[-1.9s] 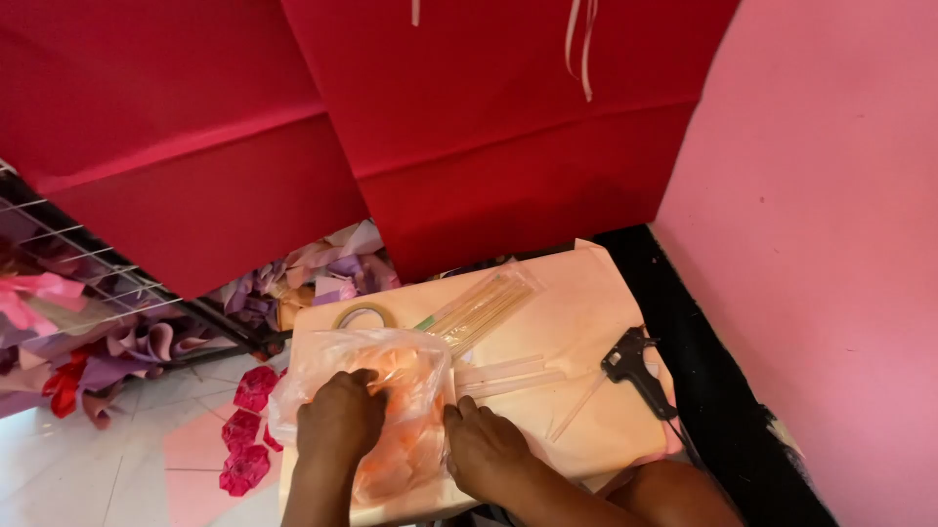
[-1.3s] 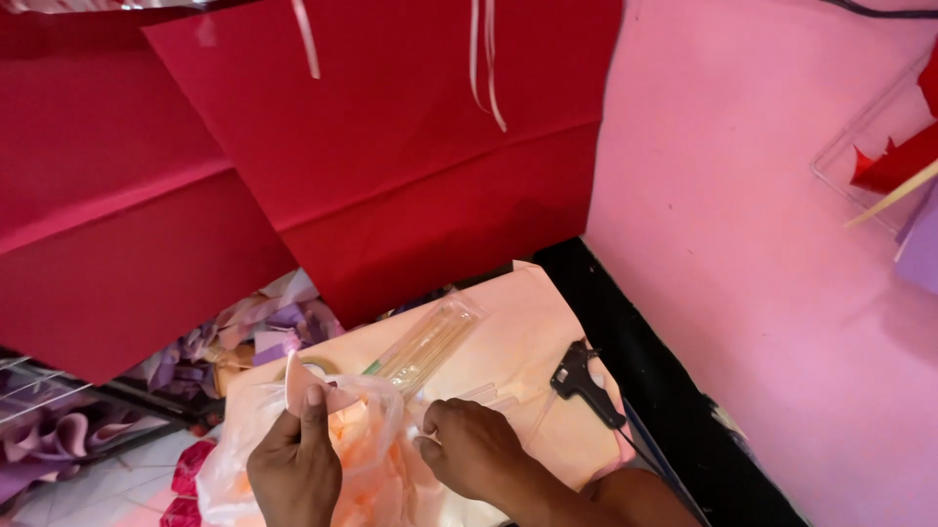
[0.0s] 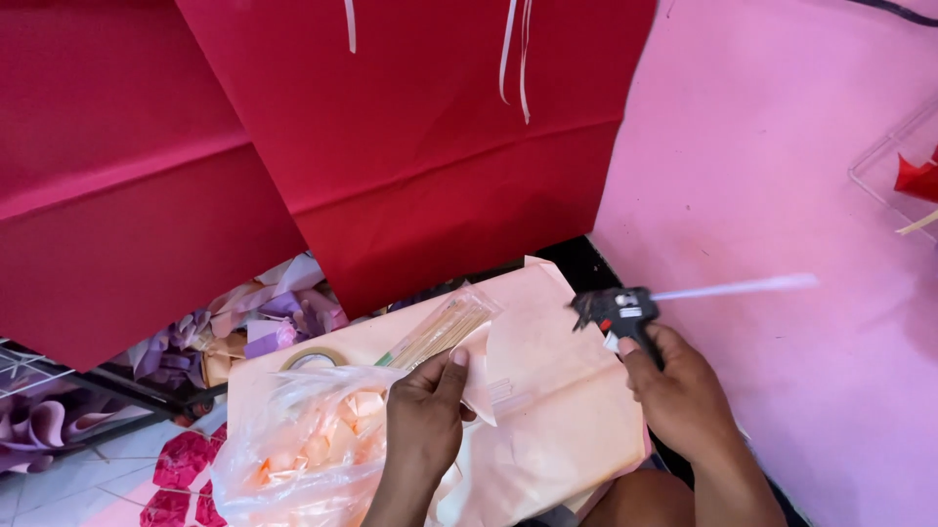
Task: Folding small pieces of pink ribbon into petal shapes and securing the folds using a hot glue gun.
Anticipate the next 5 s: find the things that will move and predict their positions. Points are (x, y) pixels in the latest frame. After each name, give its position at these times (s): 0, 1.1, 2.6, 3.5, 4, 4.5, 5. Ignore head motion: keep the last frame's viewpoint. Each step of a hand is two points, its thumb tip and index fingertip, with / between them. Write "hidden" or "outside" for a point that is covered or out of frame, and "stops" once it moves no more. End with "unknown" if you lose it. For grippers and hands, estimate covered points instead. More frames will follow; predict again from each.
black hot glue gun: (621, 312) (560, 359) (551, 361) stops
peach-pink ribbon piece: (476, 375) (480, 385) (504, 408) (507, 401) (515, 395) (515, 358) (495, 366)
left hand: (461, 352)/(483, 370) (460, 356)/(484, 364) (495, 385)/(511, 415) (522, 401)/(525, 416) (524, 407)/(492, 437) (418, 354)/(451, 363) (423, 389)/(429, 342)
right hand: (627, 345)/(620, 343) (567, 392)/(558, 335) (515, 400)/(509, 387) (525, 389)/(519, 391) (538, 376)/(535, 380) (544, 326)/(542, 338) (527, 341)/(523, 351)

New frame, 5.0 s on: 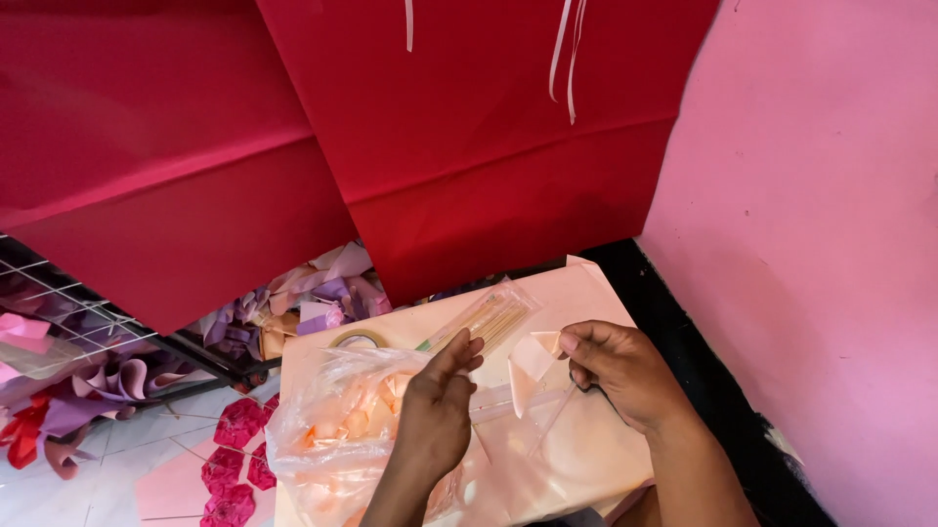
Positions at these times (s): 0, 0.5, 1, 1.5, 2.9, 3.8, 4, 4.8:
black hot glue gun: (585, 359) (585, 359) (606, 354) (598, 336) (597, 327) (590, 362) (603, 354) (603, 354)
peach-pink ribbon piece: (531, 363) (489, 349) (483, 345) (479, 341) (477, 338) (481, 338) stops
left hand: (458, 379)/(467, 334) (487, 359)/(499, 373) (476, 354)/(490, 381) (471, 352)/(487, 381) (468, 346)/(486, 381) (471, 346)/(485, 386) (472, 345)/(485, 390) (478, 345)/(499, 382)
right hand: (564, 340)/(559, 350) (590, 331)/(590, 323) (619, 384)/(626, 358) (595, 361)/(609, 334) (601, 353)/(593, 351) (574, 376)/(572, 333) (543, 391)/(543, 356) (523, 394)/(530, 365)

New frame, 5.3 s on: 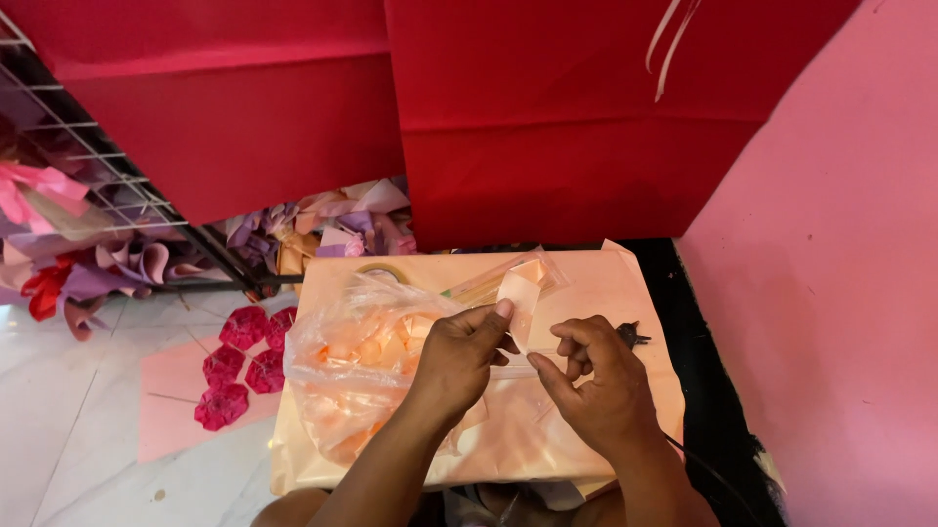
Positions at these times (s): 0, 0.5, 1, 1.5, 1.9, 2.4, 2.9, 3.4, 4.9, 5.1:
peach-pink ribbon piece: (519, 297) (515, 293) (518, 295) (514, 295) (510, 291) (509, 290) (511, 287) (511, 284) stops
left hand: (509, 300)/(516, 345) (504, 298)/(506, 344) (509, 302)/(512, 345) (505, 300)/(509, 342) (502, 299)/(507, 337) (495, 299)/(509, 312) (496, 298)/(510, 308) (496, 298)/(510, 308) stops
right hand: (536, 363)/(556, 333) (530, 360)/(550, 333) (530, 353)/(536, 339) (534, 356)/(538, 336) (575, 320)/(593, 257) (571, 321)/(598, 263) (555, 327)/(580, 276) (553, 332)/(577, 280) (547, 333)/(565, 279) (546, 335)/(560, 283)

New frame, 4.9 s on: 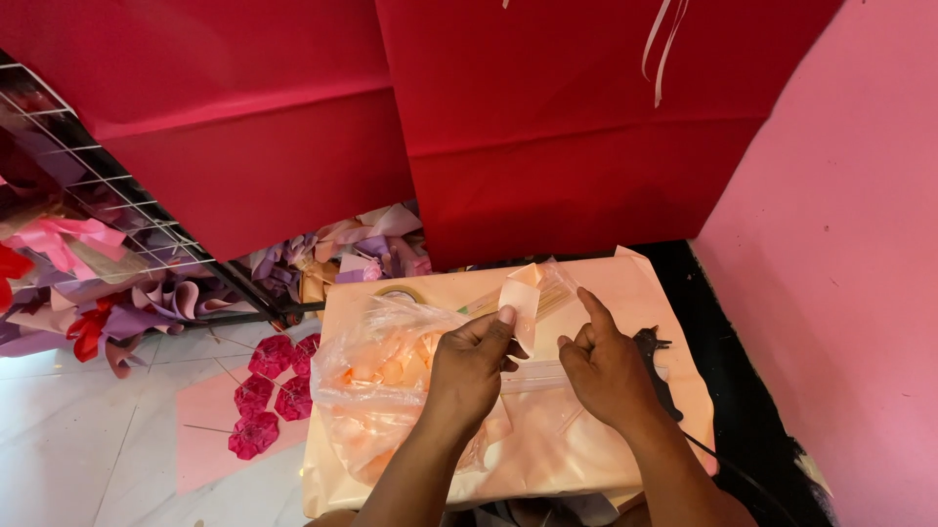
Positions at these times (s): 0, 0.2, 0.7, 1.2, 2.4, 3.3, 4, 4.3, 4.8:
peach-pink ribbon piece: (520, 302) (518, 301) (515, 302) (513, 299) (514, 302) (512, 302) (522, 302) (525, 303) (544, 309)
left hand: (505, 316)/(521, 325) (504, 315)/(521, 327) (503, 314)/(520, 325) (500, 312)/(515, 323) (502, 315)/(517, 325) (501, 314)/(516, 326) (513, 313)/(525, 322) (514, 316)/(526, 323) (536, 323)/(544, 332)
right hand: (566, 346)/(579, 291) (565, 348)/(575, 295) (565, 349)/(575, 295) (567, 348)/(575, 298) (557, 358)/(557, 316) (554, 358)/(556, 309) (539, 358)/(540, 341) (540, 356)/(534, 345) (547, 341)/(553, 338)

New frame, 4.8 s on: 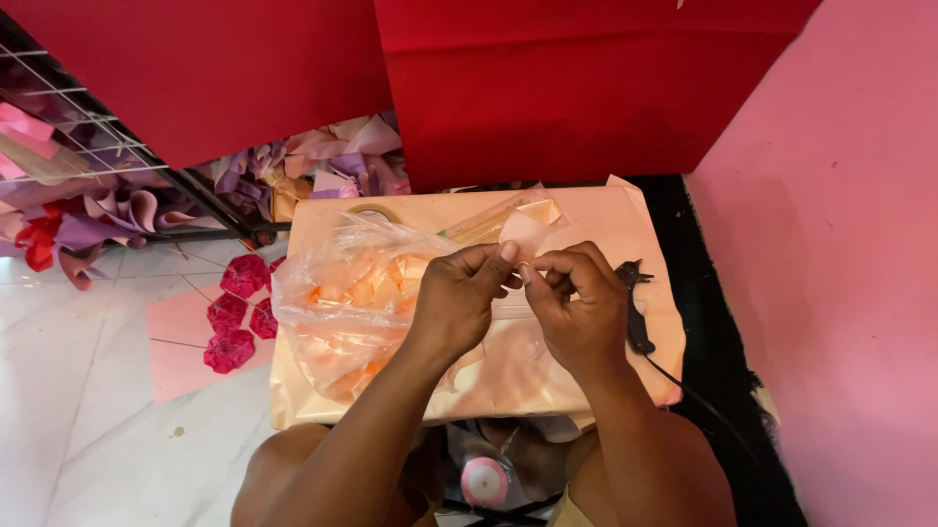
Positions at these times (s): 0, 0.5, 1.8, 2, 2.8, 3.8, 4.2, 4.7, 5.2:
peach-pink ribbon piece: (526, 231) (537, 237) (546, 248) (553, 245) (579, 238) stops
peach-pink ribbon piece: hidden hidden hidden hidden hidden (480, 281) (508, 287) (496, 314) (512, 276)
left hand: (516, 246)/(525, 256) (530, 269)/(531, 264) (536, 287)/(534, 282) (536, 290)/(538, 274) (379, 235)/(373, 267) (472, 249)/(473, 253) (490, 298)/(484, 237) (508, 343)/(511, 308) (488, 295)/(482, 267)
right hand: (527, 265)/(533, 262) (540, 271)/(557, 266) (561, 258)/(564, 265) (567, 252)/(568, 267) (624, 244)/(639, 245) (503, 311)/(494, 275) (530, 307)/(528, 306) (512, 333)/(494, 319) (543, 287)/(539, 266)

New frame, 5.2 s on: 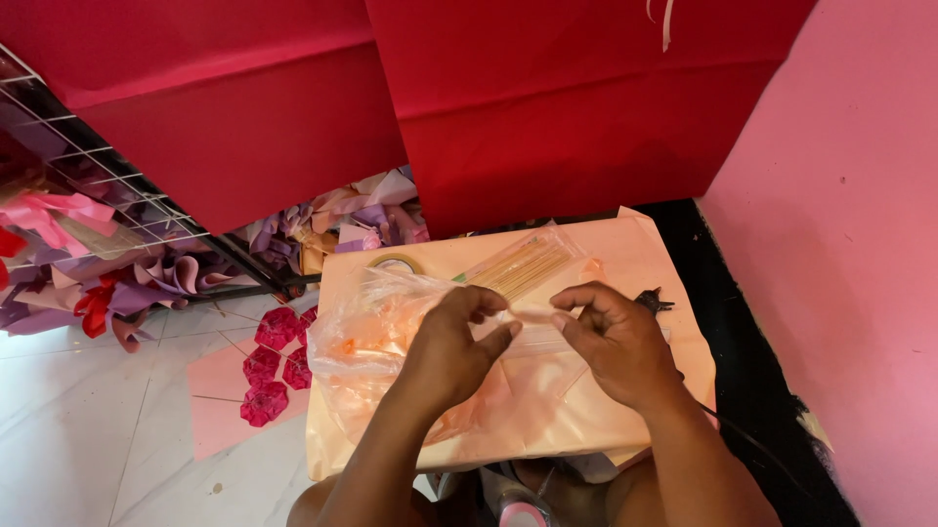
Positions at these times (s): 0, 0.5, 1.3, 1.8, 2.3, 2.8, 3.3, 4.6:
black hot glue gun: (649, 307) (649, 307) (649, 307) (641, 322) (645, 283) (567, 311) (579, 302) (654, 315)
peach-pink ribbon piece: (532, 315) (505, 319) (499, 349) (514, 349) (494, 321) (500, 332) (502, 331) (536, 366)
left hand: (511, 334)/(503, 308) (493, 300)/(501, 303) (499, 316)/(507, 317) (514, 325)/(519, 325) (487, 301)/(493, 303) (490, 301)/(498, 307) (489, 300)/(498, 304) (529, 340)/(544, 348)
right hand: (564, 323)/(558, 303) (559, 318)/(553, 304) (585, 305)/(576, 302) (635, 359)/(684, 329) (643, 297)/(634, 337) (574, 333)/(556, 332) (594, 327)/(583, 335) (556, 335)/(546, 327)

